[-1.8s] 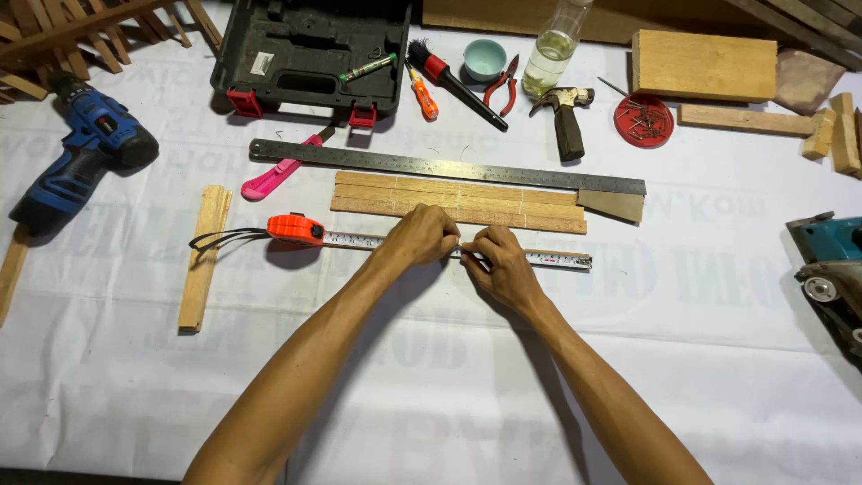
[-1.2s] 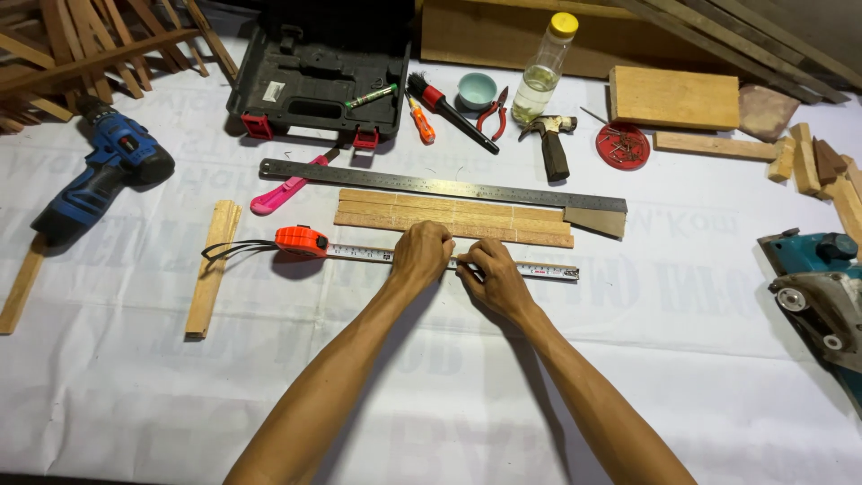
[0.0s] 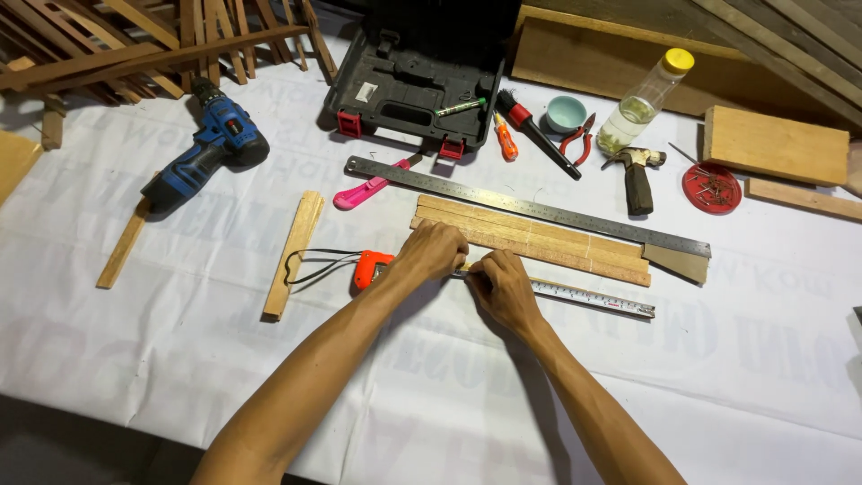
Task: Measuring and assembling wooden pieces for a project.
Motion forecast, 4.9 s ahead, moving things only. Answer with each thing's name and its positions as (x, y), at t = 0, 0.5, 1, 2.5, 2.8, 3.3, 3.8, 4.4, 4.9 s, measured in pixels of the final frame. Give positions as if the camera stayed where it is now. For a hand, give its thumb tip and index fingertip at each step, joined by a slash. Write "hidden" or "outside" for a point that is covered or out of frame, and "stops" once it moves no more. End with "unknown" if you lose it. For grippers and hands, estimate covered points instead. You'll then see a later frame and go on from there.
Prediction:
orange tape measure: (374, 269) (441, 288) (440, 290) (427, 242) (397, 234) (362, 226) (382, 233) (381, 223) (329, 289)
left hand: (460, 257)/(462, 257) (460, 259)/(463, 255) (463, 253)/(463, 248) (447, 267)/(446, 232) (409, 252)/(406, 221) (374, 246)/(374, 214) (390, 260)/(379, 222) (391, 249)/(385, 204) (333, 310)/(312, 251)
right hand: (468, 281)/(476, 271) (470, 283)/(478, 275) (467, 283)/(477, 275) (482, 241)/(493, 242) (428, 231)/(442, 231) (496, 232)/(509, 236) (410, 232)/(414, 225) (426, 233)/(424, 206) (340, 281)/(339, 294)

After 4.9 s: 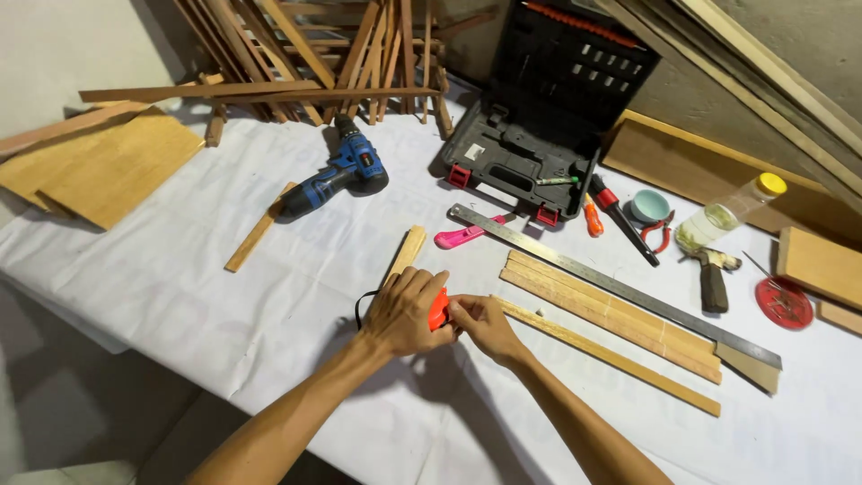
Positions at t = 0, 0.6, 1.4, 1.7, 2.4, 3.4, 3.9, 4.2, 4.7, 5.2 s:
orange tape measure: (435, 309) (415, 217) (422, 177) (422, 177) (413, 179) stops
long steel ruler: (601, 280) (601, 280) (601, 280) (601, 280) (601, 280) (602, 276) (610, 265) (635, 252) (548, 275) (519, 318)
left hand: (448, 327)/(443, 271) (410, 235)/(404, 194) (416, 179)/(419, 158) (411, 186)/(416, 160) (463, 239)/(453, 235) (576, 264)/(576, 258) (584, 251)/(587, 247) (602, 238)/(610, 226) (585, 280)/(573, 273) (499, 337)/(491, 345)
right hand: (450, 304)/(440, 315) (424, 212)/(418, 209) (433, 201)/(429, 178) (432, 202)/(431, 174) (515, 270)/(517, 259) (641, 296)/(646, 289) (654, 290)/(662, 285) (688, 273)/(693, 273) (615, 281)/(617, 276) (537, 340)/(526, 305)

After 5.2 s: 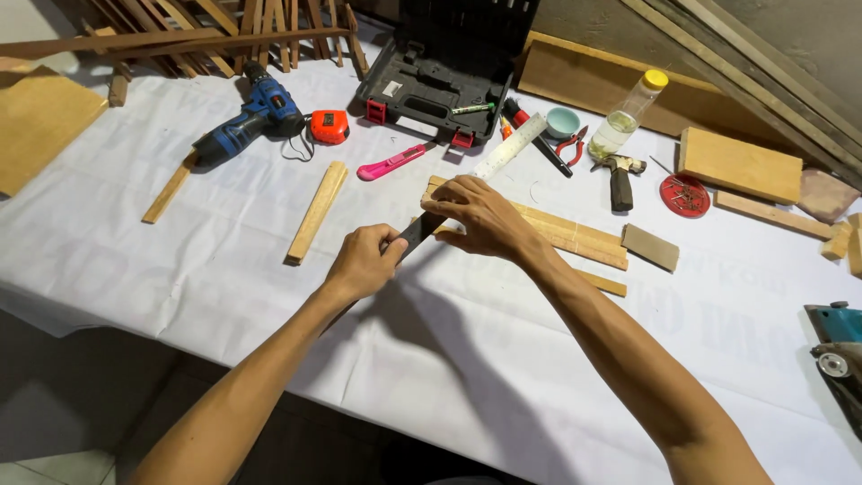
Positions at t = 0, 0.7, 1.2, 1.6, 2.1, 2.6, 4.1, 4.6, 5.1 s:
long steel ruler: (424, 225) (464, 251) (419, 269) (432, 261) (406, 294) (398, 303) (411, 338) stops
left hand: (403, 242)/(400, 252) (448, 283)/(445, 255) (425, 270)/(415, 235) (451, 249)/(449, 214) (445, 255)/(433, 223) (434, 261)/(421, 237) (439, 298)/(426, 272) (441, 297)/(428, 286) (448, 292)/(429, 277)
right hand: (437, 239)/(422, 207) (485, 248)/(476, 216) (442, 268)/(429, 241) (474, 239)/(468, 218) (462, 234)/(445, 220) (462, 227)/(460, 214) (472, 228)/(472, 225) (465, 234)/(461, 228) (464, 232)/(462, 229)

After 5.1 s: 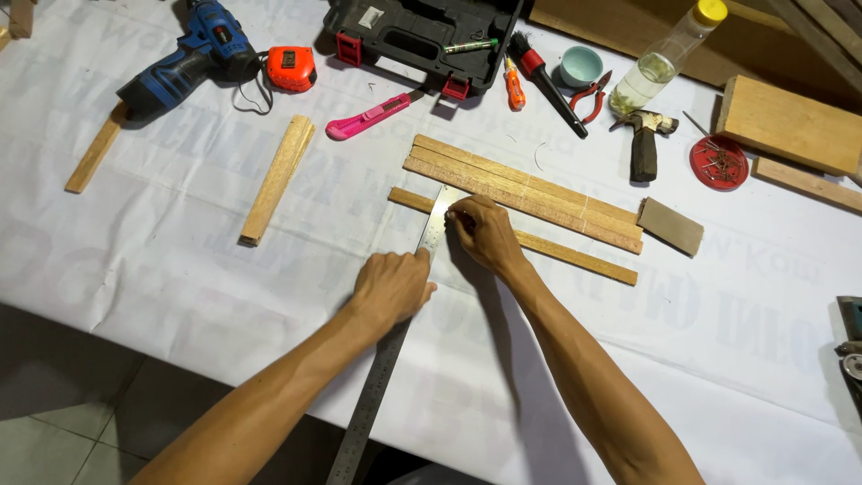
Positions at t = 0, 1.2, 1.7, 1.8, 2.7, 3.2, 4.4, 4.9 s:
long steel ruler: (395, 337) (407, 312) (406, 312) (407, 313) (402, 326) (403, 324) (426, 344) (460, 360)
small white chalk piece: (448, 216) (460, 203) (452, 216) (456, 215) (454, 213) (458, 203) (545, 244) (546, 242)
left hand: (432, 289)/(411, 270) (435, 256)/(441, 206) (435, 258)/(441, 214) (433, 259)/(443, 212) (442, 265)/(436, 219) (441, 266)/(436, 221) (458, 276)/(462, 230) (490, 290)/(491, 247)
right hand: (452, 216)/(450, 211) (461, 203)/(463, 199) (455, 220)/(454, 213) (462, 217)/(462, 214) (459, 215)/(458, 210) (462, 207)/(462, 202) (548, 245)/(550, 240) (549, 243)/(551, 240)

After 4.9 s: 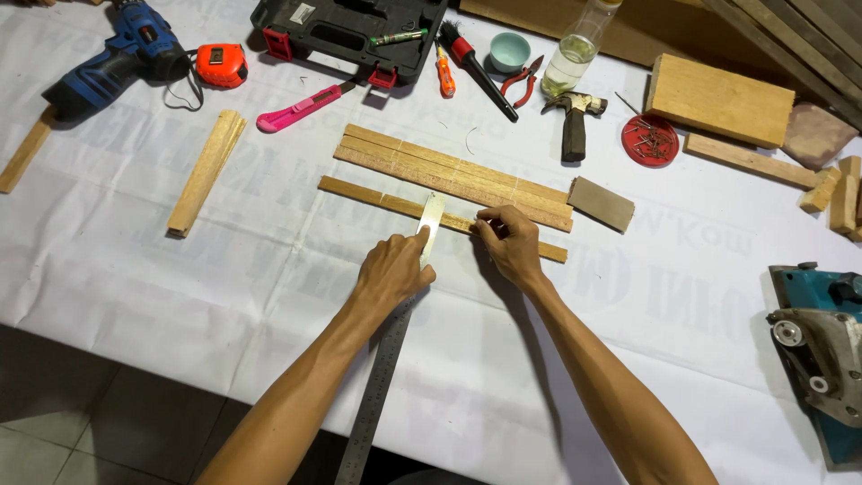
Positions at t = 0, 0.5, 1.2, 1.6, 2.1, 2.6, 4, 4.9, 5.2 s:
long steel ruler: (392, 339) (389, 339) (391, 332) (390, 333) (390, 335) (391, 335) (391, 340) (473, 374) (475, 375)
small white chalk piece: (475, 221) (476, 217) (453, 208) (443, 207) (441, 222) (445, 205) (544, 225) (549, 238) (551, 235)
left hand: (420, 269)/(422, 228) (417, 270)/(421, 230) (418, 267)/(420, 227) (416, 267)/(419, 228) (418, 268)/(420, 228) (418, 268)/(418, 225) (424, 274)/(431, 230) (499, 308)/(496, 265) (500, 308)/(496, 265)
right hand: (479, 222)/(481, 219) (478, 217)/(480, 215) (456, 211)/(457, 209) (445, 211)/(445, 206) (449, 223)/(449, 222) (448, 213)/(447, 206) (545, 227)/(546, 218) (551, 240)/(553, 235) (554, 239)/(554, 236)

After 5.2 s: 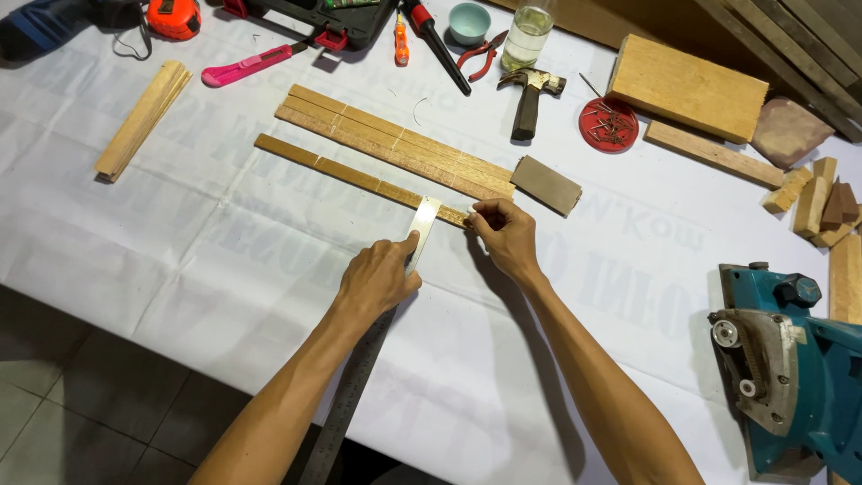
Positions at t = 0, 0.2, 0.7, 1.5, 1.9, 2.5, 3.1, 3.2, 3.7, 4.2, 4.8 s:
long steel ruler: (372, 342) (373, 341) (376, 335) (368, 332) (368, 336) (366, 338) (365, 338) (366, 340) (365, 340) (366, 350) (352, 378)
small white chalk piece: (471, 210) (475, 208) (485, 205) (442, 195) (436, 197) (435, 205) (439, 198) (436, 202) (432, 215) hidden hidden
left hand: (405, 278)/(411, 235) (403, 278)/(413, 236) (409, 276)/(412, 234) (400, 273)/(403, 229) (401, 272)/(404, 228) (403, 272)/(406, 228) (402, 271)/(403, 227) (399, 272)/(403, 229) (402, 272)/(405, 229) (405, 276)/(411, 235) (400, 315)/(385, 274)
right hand: (473, 214)/(475, 211) (475, 212)/(478, 205) (488, 210)/(486, 202) (449, 197)/(445, 191) (446, 202)/(443, 195) (441, 210)/(442, 203) (443, 203)/(446, 198) (442, 206)/(445, 200) (436, 224)/(438, 217) (441, 241)/(424, 224) (433, 253)/(423, 232)

